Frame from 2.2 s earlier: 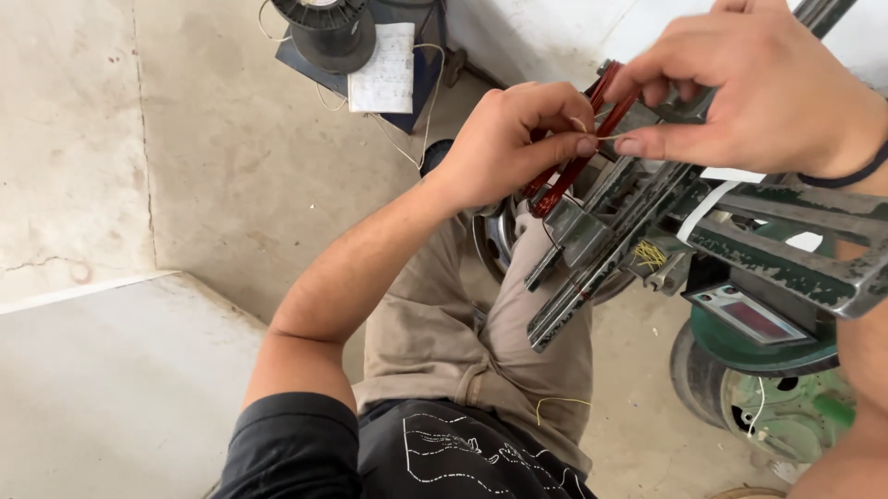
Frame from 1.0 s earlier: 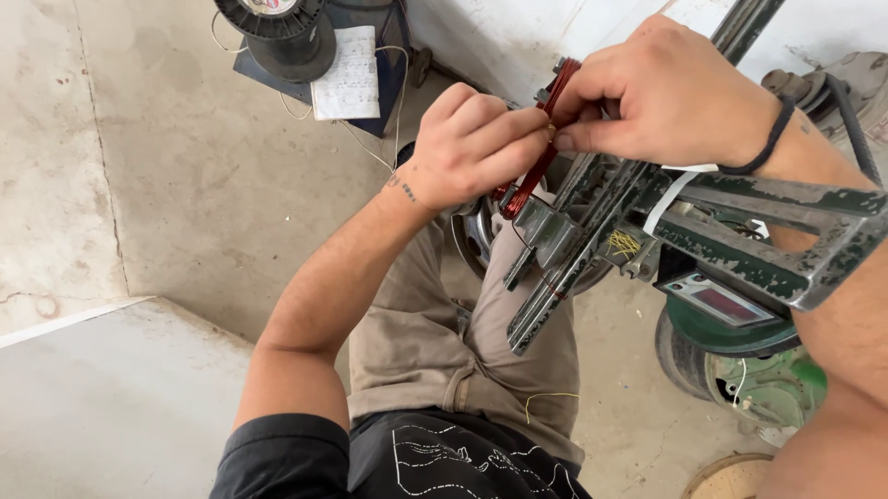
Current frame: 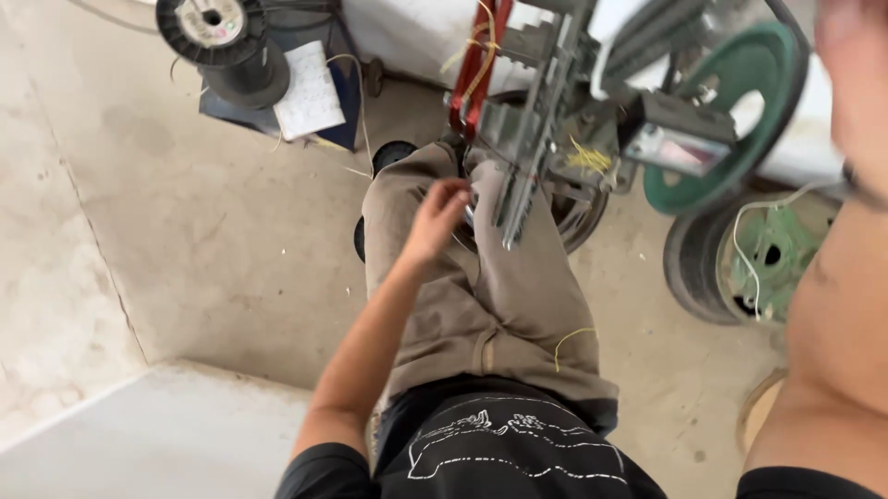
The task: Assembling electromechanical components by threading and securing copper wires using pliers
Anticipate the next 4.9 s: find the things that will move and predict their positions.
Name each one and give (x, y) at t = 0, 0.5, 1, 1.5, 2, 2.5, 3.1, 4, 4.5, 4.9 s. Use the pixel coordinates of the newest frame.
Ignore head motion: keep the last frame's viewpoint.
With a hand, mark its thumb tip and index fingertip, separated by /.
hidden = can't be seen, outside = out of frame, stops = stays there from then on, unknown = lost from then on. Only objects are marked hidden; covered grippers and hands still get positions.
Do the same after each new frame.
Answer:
thin yellow string: (568, 337) (568, 337) (545, 345) (515, 308) (441, 320) (456, 312) (443, 307) (452, 291) stops
left hand: (466, 193)/(465, 183) (445, 245)/(462, 262) (492, 299)/(498, 256) (494, 327)/(503, 303) (380, 281)/(389, 292) (444, 322)/(428, 329) (442, 315)/(439, 310) (438, 299)/(438, 309) (434, 292)/(440, 306) (433, 292)/(441, 304)

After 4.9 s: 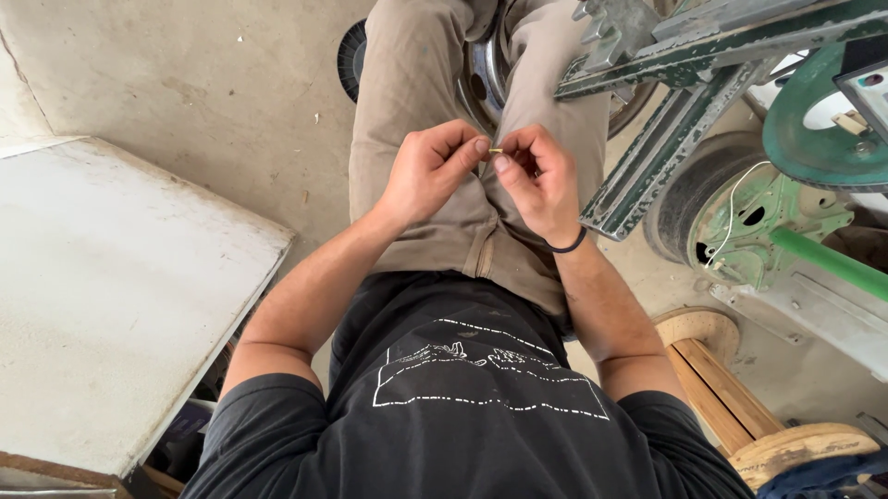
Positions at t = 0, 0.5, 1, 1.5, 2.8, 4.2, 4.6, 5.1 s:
thin yellow string: (494, 150) (496, 153) (492, 160) (497, 157) (490, 150) (552, 120) (531, 167) (518, 161)
left hand: (483, 142)/(484, 161) (488, 154)/(488, 156) (488, 160)/(486, 158) (483, 157)/(485, 151) (484, 153)/(481, 151) (324, 126)/(322, 115) (515, 172)/(510, 166) (438, 157)/(456, 105)
right hand: (496, 158)/(500, 152) (501, 151)/(503, 151) (499, 160)/(500, 159) (514, 154)/(511, 155) (492, 158)/(494, 146) (572, 126)/(564, 120) (550, 163)/(546, 161) (533, 165)/(533, 160)

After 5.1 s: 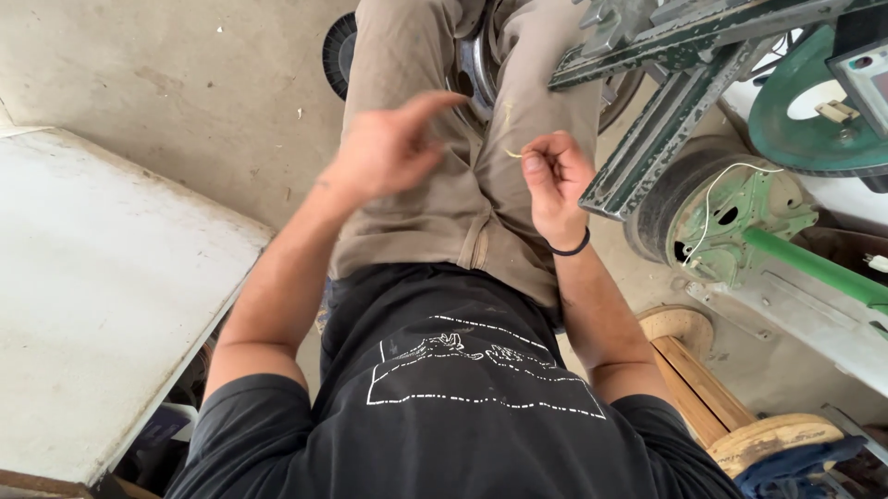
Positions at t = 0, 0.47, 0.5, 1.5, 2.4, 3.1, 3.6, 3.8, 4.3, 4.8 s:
thin yellow string: (513, 152) (526, 157) (528, 160) (446, 146) hidden outside outside outside outside outside
left hand: (433, 149)/(452, 95) (467, 158)/(448, 161) (464, 159)/(444, 162) (328, 106)/(393, 133) (468, 4)/outside outside outside outside outside outside
right hand: (529, 157)/(529, 152) (620, 169)/(618, 159) (617, 170)/(615, 161) (508, 145)/(503, 147) (520, 155)/(521, 152) (632, 144)/(655, 133) outside outside outside outside

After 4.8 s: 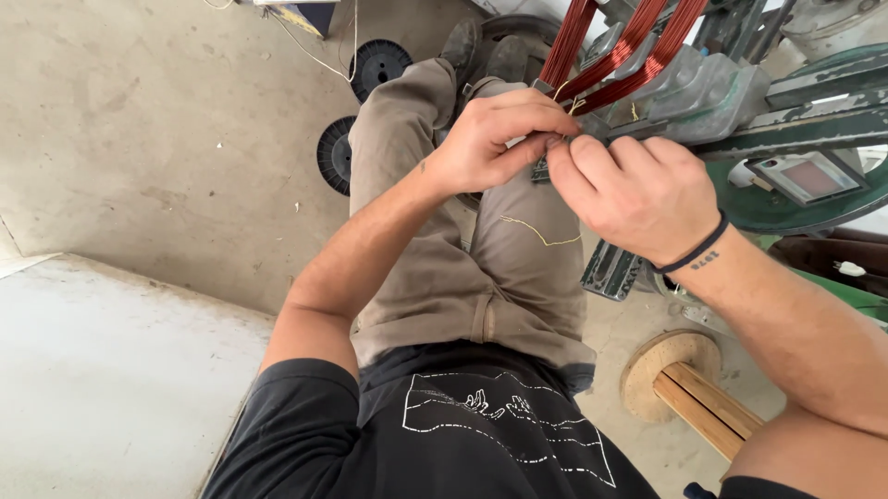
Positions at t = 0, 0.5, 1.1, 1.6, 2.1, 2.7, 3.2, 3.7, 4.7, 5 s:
thin yellow string: (570, 104) (561, 95) (556, 98) (551, 100) (569, 100) (565, 100) (556, 98) (541, 85) (543, 102) (556, 107)
left hand: (545, 148)/(569, 135) (546, 145)/(548, 139) (541, 135)/(540, 123) (536, 144)/(538, 136) (536, 74)/(534, 64) (560, 136)/(563, 125) (539, 126)/(538, 118) (532, 96)/(525, 87) (529, 104)/(525, 110) (548, 128)/(538, 122)
right hand: (575, 146)/(563, 134) (580, 118)/(567, 97) (571, 102)/(580, 112) (577, 112)/(573, 119) (620, 157)/(617, 167) (581, 145)/(581, 143) (566, 119)/(566, 113) (565, 112)/(559, 81) (563, 101)/(562, 93) (576, 131)/(590, 151)

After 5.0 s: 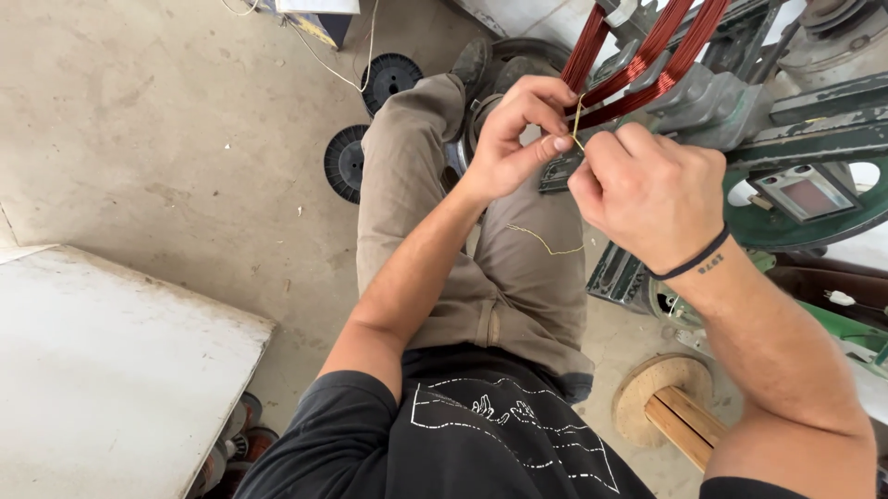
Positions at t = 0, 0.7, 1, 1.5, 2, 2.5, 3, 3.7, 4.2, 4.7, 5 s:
thin yellow string: (547, 245) (547, 245) (547, 245) (565, 254) (598, 264) (602, 215) (609, 129) (602, 135) (594, 123) (600, 136) (592, 140)
left hand: (569, 141)/(559, 135) (514, 174)/(510, 161) (535, 230)/(536, 213) (562, 257)/(575, 248) (567, 264)/(580, 243) (527, 232)/(534, 225) (593, 152)/(598, 151) (605, 165)/(605, 167) (598, 133)/(591, 134) (573, 157)/(567, 155) (564, 192)/(563, 193)
right hand: (597, 145)/(611, 164) (641, 272)/(641, 265) (564, 274)/(585, 246) (574, 254)/(578, 256) (590, 254)/(596, 261) (579, 236)/(582, 236) (604, 192)/(615, 146) (615, 148)/(591, 119) (624, 145)/(592, 133) (626, 169)/(613, 150) (614, 189)/(599, 172)

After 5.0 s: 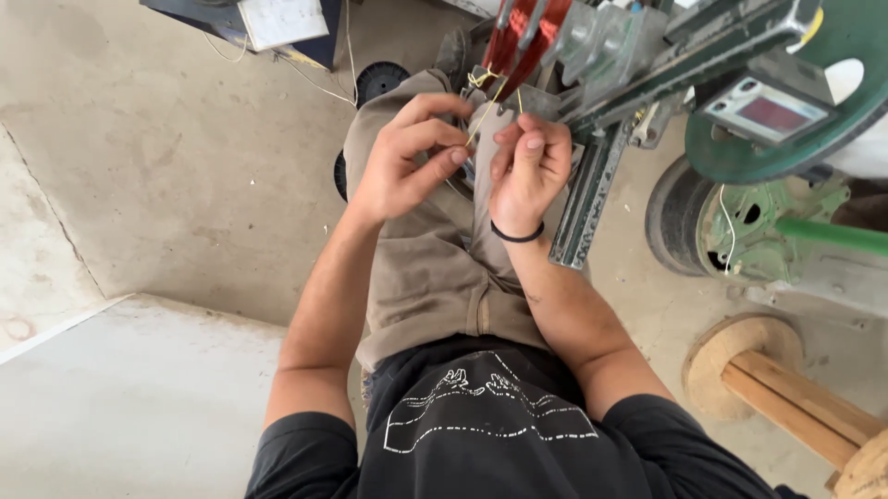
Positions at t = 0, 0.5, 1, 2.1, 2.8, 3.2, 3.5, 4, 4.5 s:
thin yellow string: (499, 94) (516, 99) (516, 106) (510, 102) (506, 101) (509, 103) (508, 91) (509, 103) (515, 100)
left hand: (465, 152)/(469, 154) (506, 129)/(522, 122) (493, 121)/(507, 129) (509, 145)/(510, 128) (503, 126)/(507, 125) (506, 150)/(505, 132) (493, 101)/(500, 104) (495, 159)/(510, 130) (518, 156)/(506, 147)
right hand: (540, 138)/(524, 125) (508, 153)/(501, 141) (532, 126)/(518, 110) (518, 105)/(504, 120) (519, 124)/(507, 110) (530, 109)/(513, 116) (534, 122)/(519, 125) (521, 120)/(509, 112) (511, 118)/(506, 121)

